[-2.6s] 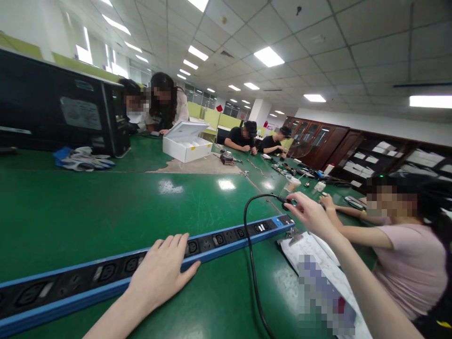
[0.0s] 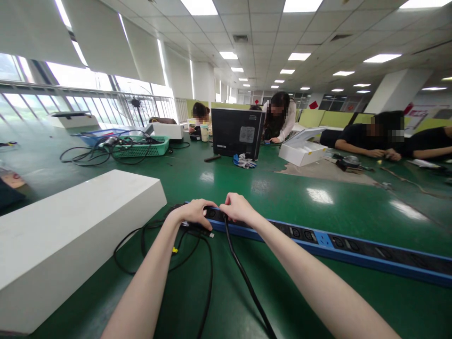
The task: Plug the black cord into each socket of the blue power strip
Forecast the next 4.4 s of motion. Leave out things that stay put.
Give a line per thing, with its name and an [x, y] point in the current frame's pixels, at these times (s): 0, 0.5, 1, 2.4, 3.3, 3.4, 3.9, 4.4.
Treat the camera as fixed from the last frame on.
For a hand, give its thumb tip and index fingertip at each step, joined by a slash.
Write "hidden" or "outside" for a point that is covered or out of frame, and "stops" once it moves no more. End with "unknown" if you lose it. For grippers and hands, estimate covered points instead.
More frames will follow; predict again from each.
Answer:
black power cord with plug: [241, 267] [245, 266] [249, 263] [221, 277] [220, 268] [220, 268] [221, 265] [220, 268]
right hand: [222, 207]/[225, 207] [224, 208]/[226, 208] [227, 206]/[228, 207] [218, 212]/[219, 207] [225, 218]/[222, 213] [224, 218]/[222, 211] [228, 211]/[225, 209] [217, 212]/[221, 208]

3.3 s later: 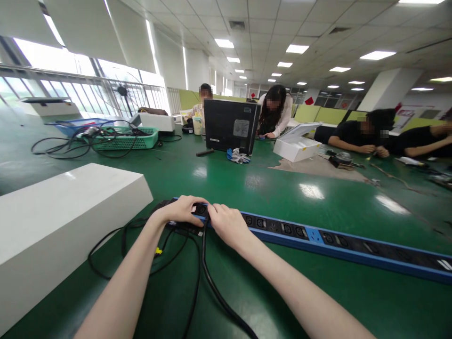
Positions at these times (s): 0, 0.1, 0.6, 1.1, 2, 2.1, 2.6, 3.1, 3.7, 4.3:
black power cord with plug: [207, 271] [206, 270] [208, 267] [208, 270] [228, 261] [238, 260] [272, 245] [300, 223] [281, 243] [276, 241]
right hand: [214, 217]/[210, 211] [213, 217]/[211, 209] [217, 210]/[215, 207] [206, 210]/[210, 206] [218, 192]/[221, 193] [230, 190]/[233, 190] [249, 188]/[247, 187] [264, 165]/[263, 158] [228, 204]/[227, 207] [229, 205]/[228, 208]

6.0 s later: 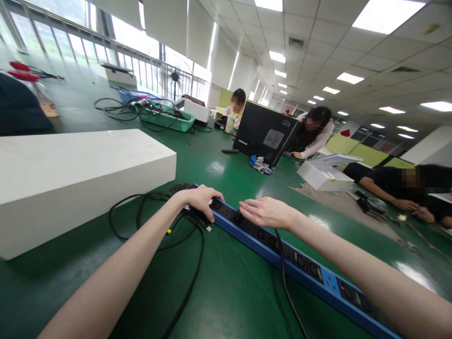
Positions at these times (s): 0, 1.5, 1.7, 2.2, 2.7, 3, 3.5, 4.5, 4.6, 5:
black power cord with plug: hidden [286, 275] [286, 271] [287, 272] [305, 273] [304, 273] [300, 271] [300, 268] [300, 268] [298, 271]
left hand: [214, 222]/[223, 203] [215, 221]/[225, 204] [222, 226]/[232, 205] [234, 235]/[242, 215] stops

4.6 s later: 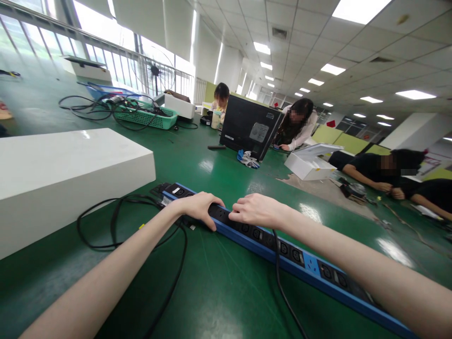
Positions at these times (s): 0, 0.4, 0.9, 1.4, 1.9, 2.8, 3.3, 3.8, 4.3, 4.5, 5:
black power cord with plug: [278, 256] [276, 259] [278, 264] [277, 268] [278, 262] [291, 263] [319, 308] [280, 297] [250, 293] [253, 293] [256, 296]
left hand: [214, 231]/[224, 210] [214, 231]/[224, 210] [214, 230]/[225, 210] [215, 231]/[225, 209] [215, 230]/[225, 209] [217, 229]/[225, 210] [252, 248]/[257, 217] [257, 250]/[259, 225] stops
right hand: [240, 218]/[237, 218] [236, 220]/[236, 221] [238, 222]/[239, 222] [239, 220]/[239, 221] [239, 219]/[237, 218] [298, 200]/[295, 193] [300, 237]/[302, 242] [284, 237]/[286, 240] [276, 236]/[277, 238] stops

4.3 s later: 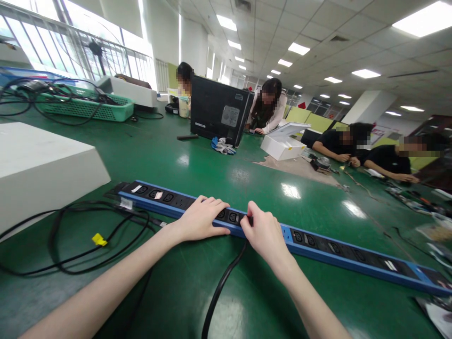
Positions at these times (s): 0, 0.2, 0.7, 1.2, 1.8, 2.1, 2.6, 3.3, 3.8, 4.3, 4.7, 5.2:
black power cord with plug: [226, 274] [229, 274] [231, 276] [231, 269] [229, 270] [229, 268] [233, 267] [234, 265] [312, 270] [320, 284] [313, 284] [314, 284]
right hand: [249, 216]/[250, 217] [249, 217]/[249, 217] [248, 216]/[249, 220] [256, 221]/[251, 221] [252, 226]/[249, 213] [254, 231]/[250, 214] [260, 224]/[253, 219] [252, 217]/[253, 214] [314, 207]/[308, 204] [306, 224]/[301, 224] [301, 226]/[300, 227] [301, 226]/[301, 229]

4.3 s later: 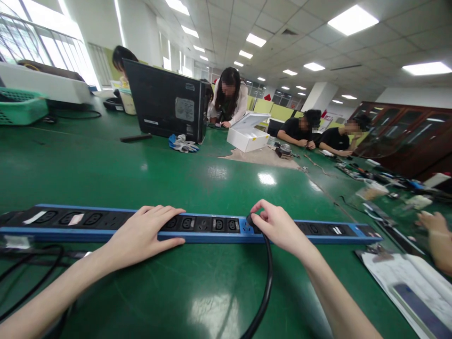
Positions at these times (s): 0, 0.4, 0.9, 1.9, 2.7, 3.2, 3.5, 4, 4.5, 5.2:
black power cord with plug: [270, 275] [265, 275] [266, 276] [252, 284] [252, 277] [254, 272] [255, 262] [253, 269] [252, 275] [312, 281]
left hand: [181, 239]/[186, 213] [181, 239]/[186, 213] [181, 239]/[187, 212] [181, 240]/[185, 214] [181, 240]/[186, 211] [243, 239]/[244, 217] [242, 238]/[241, 218] [246, 238]/[246, 220] [247, 242]/[244, 222] [250, 243]/[243, 221]
right hand: [257, 216]/[254, 216] [254, 217]/[254, 219] [254, 218]/[254, 221] [249, 222]/[248, 220] [254, 223]/[253, 219] [257, 226]/[257, 219] [256, 223]/[257, 216] [255, 221]/[254, 216] [253, 219]/[253, 218] [306, 206]/[305, 207]

